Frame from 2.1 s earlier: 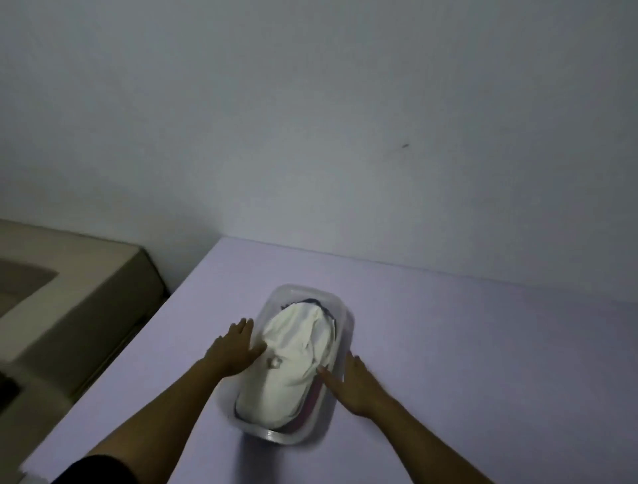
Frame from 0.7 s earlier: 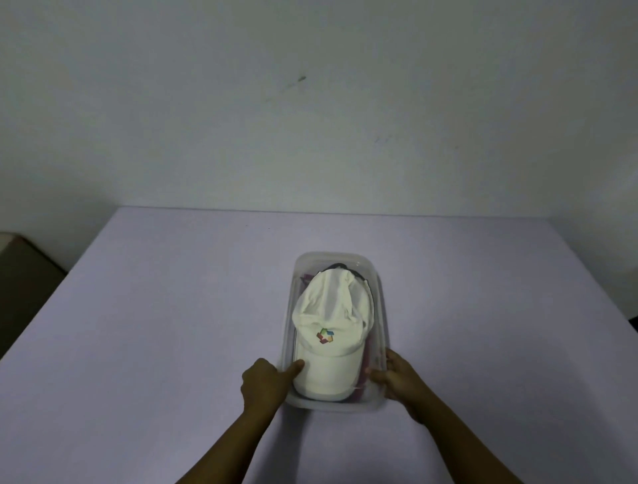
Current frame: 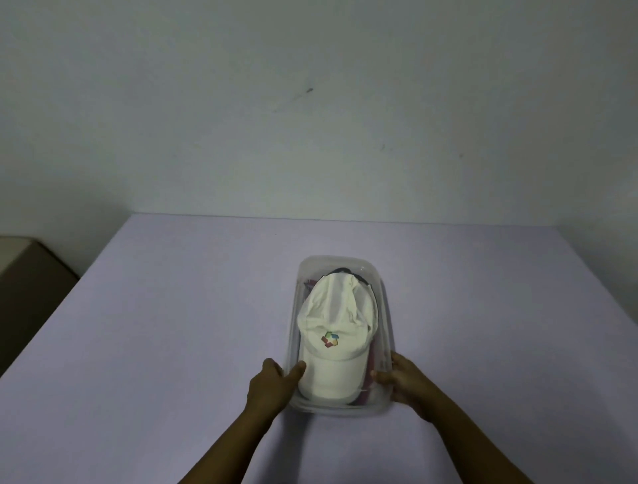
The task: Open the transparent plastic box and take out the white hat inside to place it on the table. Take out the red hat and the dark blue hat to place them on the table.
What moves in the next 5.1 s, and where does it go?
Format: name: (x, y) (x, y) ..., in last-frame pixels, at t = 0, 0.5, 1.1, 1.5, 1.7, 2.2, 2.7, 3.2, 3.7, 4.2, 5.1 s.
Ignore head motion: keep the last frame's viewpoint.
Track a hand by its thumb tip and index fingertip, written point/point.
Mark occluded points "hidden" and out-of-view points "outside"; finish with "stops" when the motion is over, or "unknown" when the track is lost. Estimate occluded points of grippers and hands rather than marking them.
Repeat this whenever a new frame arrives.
transparent plastic lid: (340, 333) (307, 302) (250, 338) stops
white cap with colorful star logo: (336, 336) (336, 336) (335, 337) (327, 329) (333, 317) (428, 273) (420, 284) stops
red cap with black patch: hidden (352, 355) (352, 355) (352, 355) (352, 355) (352, 355) (352, 355) (363, 317) (481, 298) (545, 362) (529, 363)
dark blue cap with maroon brim: hidden hidden hidden hidden hidden hidden hidden hidden (314, 346) (314, 346) (330, 352)
left hand: (303, 359)/(284, 377) (248, 338)/(243, 323) (196, 362)/(198, 348) (205, 370)/(206, 368) (214, 360)/(202, 351) (295, 332)/(284, 313) (292, 332)/(284, 314) (301, 315)/(285, 309) (405, 277)/(404, 283) (496, 333)/(493, 340) (326, 325)/(319, 325)
right hand: (367, 374)/(367, 357) (388, 351)/(390, 342) (327, 377)/(365, 351) (332, 360)/(348, 340) (358, 332)/(361, 313) (454, 293)/(453, 277) (445, 296)/(450, 295) (353, 301)/(354, 296) (473, 258)/(475, 254) (553, 321)/(550, 321) (346, 329)/(361, 315)

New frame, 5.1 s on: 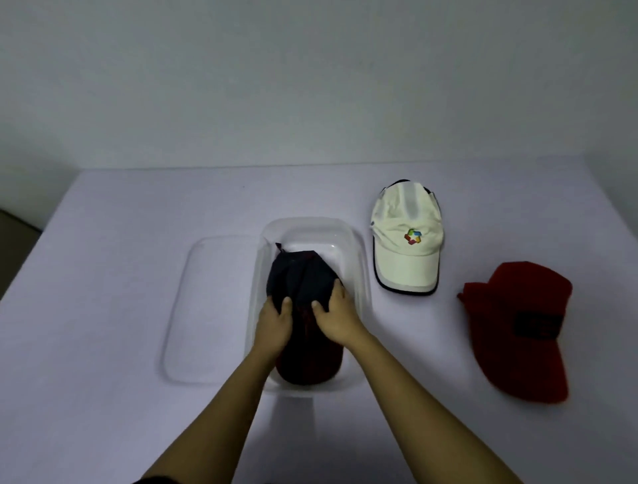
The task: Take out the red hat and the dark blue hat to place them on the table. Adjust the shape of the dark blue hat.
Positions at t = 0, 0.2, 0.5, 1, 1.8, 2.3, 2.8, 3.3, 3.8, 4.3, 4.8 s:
dark blue cap with maroon brim: (305, 315) (307, 311) (320, 293) (420, 358) (421, 338) (427, 320) (429, 327) (435, 327) (433, 326) (429, 329) (444, 325)
left hand: (288, 296)/(285, 293) (283, 290)/(285, 297) (272, 267)/(281, 276) (397, 327)/(397, 341) (419, 397)/(438, 361) (434, 400)/(440, 356) (460, 412)/(459, 361) (447, 383)/(455, 337) (449, 376)/(473, 341) (436, 376)/(430, 376) (458, 384)/(455, 332)
right hand: (312, 300)/(333, 279) (309, 294)/(323, 276) (330, 285)/(349, 262) (456, 343)/(461, 329) (481, 380)/(478, 324) (482, 404)/(477, 349) (491, 393)/(484, 336) (499, 398)/(503, 337) (493, 384)/(499, 327) (496, 366)/(491, 321) (499, 384)/(501, 325)

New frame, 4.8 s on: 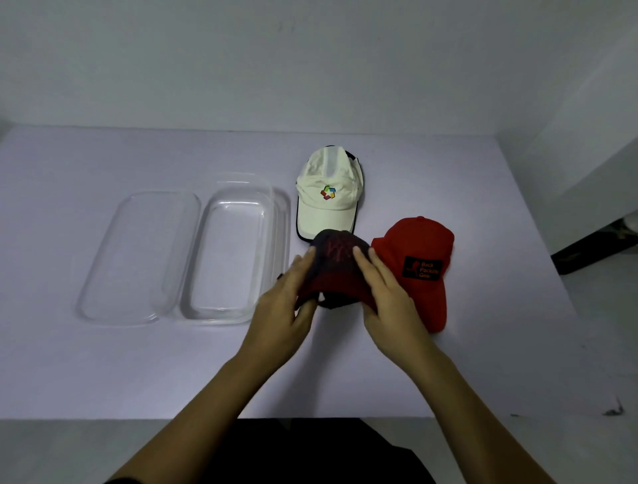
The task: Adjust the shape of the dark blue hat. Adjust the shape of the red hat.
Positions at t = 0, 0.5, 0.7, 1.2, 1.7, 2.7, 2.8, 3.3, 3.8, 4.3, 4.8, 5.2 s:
dark blue cap with maroon brim: (336, 264) (332, 267) (336, 280) (334, 277) (341, 295) (327, 287) (326, 288) (322, 292) (322, 291) (321, 292) (334, 281) (334, 281)
left hand: (315, 294)/(316, 251) (337, 296)/(330, 250) (319, 339)/(329, 267) (307, 216)/(327, 229) (323, 248)/(336, 254) (309, 236)/(313, 246) (307, 234)/(311, 244) (302, 238)/(306, 248) (296, 240)/(298, 252) (290, 238)/(292, 252) (326, 224)/(324, 210) (390, 303)/(376, 287)
right hand: (357, 299)/(352, 244) (344, 304)/(351, 252) (373, 320)/(345, 272) (347, 344)/(326, 305) (349, 265)/(342, 251) (347, 240)/(343, 251) (348, 241)/(346, 250) (344, 241)/(345, 255) (344, 239)/(343, 251) (342, 240)/(340, 254) (393, 227)/(390, 214) (436, 288)/(445, 292)

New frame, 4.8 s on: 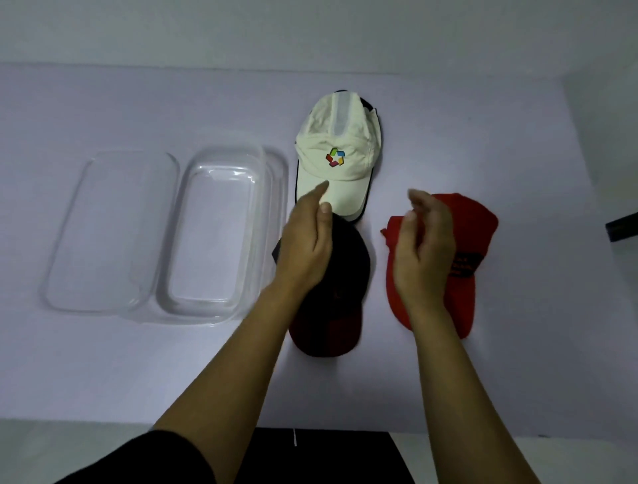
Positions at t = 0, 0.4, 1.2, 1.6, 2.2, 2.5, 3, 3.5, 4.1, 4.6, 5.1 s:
red cap with black patch: (457, 259) (441, 264) (461, 241) (456, 249) (454, 250) (439, 248) (436, 240) (466, 262) (478, 301) (452, 282) (452, 277)
left hand: (330, 210)/(329, 187) (408, 303)/(391, 280) (419, 253)/(441, 267) (399, 232)/(424, 256) (411, 231)/(428, 249) (392, 240)/(409, 252) (393, 239)/(416, 253) (442, 185)/(457, 201) (457, 229)/(462, 235) (431, 225)/(408, 240) (410, 222)/(408, 239)
right hand: (422, 217)/(418, 197) (466, 287)/(474, 287) (493, 265)/(464, 264) (529, 247)/(475, 257) (498, 256)/(463, 260) (496, 263)/(462, 260) (488, 254)/(463, 255) (517, 266)/(486, 269) (512, 260)/(486, 249) (469, 238)/(463, 239) (485, 227)/(481, 253)

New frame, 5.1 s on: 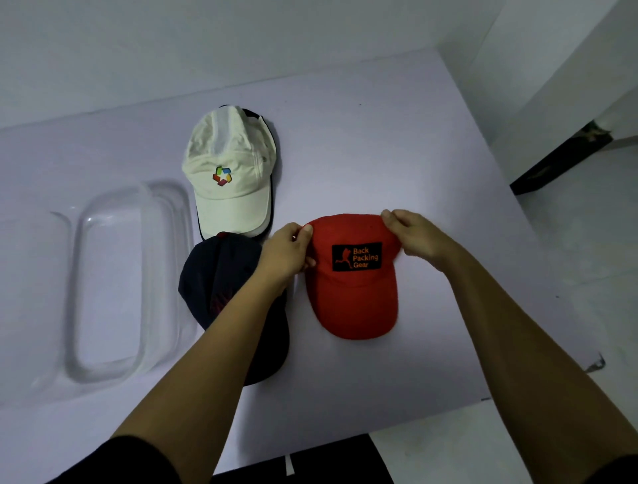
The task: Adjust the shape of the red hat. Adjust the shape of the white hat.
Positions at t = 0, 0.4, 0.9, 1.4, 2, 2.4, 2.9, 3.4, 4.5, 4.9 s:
white cap with colorful star logo: (228, 175) (228, 175) (228, 175) (224, 174) (217, 139) (181, 108) outside outside (48, 82) (18, 106)
red cap with black patch: (354, 269) (357, 273) (325, 274) stops
left hand: (308, 223)/(312, 240) (304, 234)/(313, 240) (298, 189)/(303, 194) (192, 202)/(202, 203) (213, 212)/(208, 166) (167, 156)/(145, 103) (39, 53)/outside outside outside outside
right hand: (381, 210)/(387, 236) (374, 214)/(370, 229) (371, 183)/(371, 175) (262, 216)/(247, 198) (247, 192)/(239, 151) (211, 151)/(210, 77) (121, 79)/outside (100, 71)/outside (83, 168)/outside (106, 224)/outside

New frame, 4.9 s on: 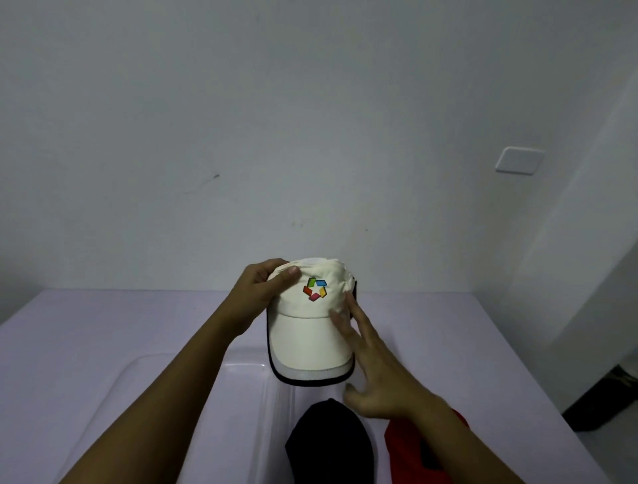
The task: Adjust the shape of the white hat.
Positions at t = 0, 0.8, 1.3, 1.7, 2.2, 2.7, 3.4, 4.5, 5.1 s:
white cap with colorful star logo: (312, 313) (315, 347) (318, 348) (314, 338) (323, 338) (333, 316) (329, 322) (311, 332) (306, 333)
left hand: (298, 270)/(305, 275) (316, 281)/(304, 304) (312, 283)/(310, 295) (312, 273)/(317, 284) (313, 282)/(320, 285) (314, 319)/(331, 316) (296, 308)/(285, 293) (302, 274)/(299, 279) (324, 271)/(321, 271)
right hand: (343, 377)/(335, 304) (343, 291)/(347, 312) (339, 286)/(344, 310) (362, 313)/(336, 310) (347, 351)/(325, 328) (356, 325)/(347, 296) (351, 338)/(333, 324) (335, 343)/(322, 328) (325, 343)/(318, 325)

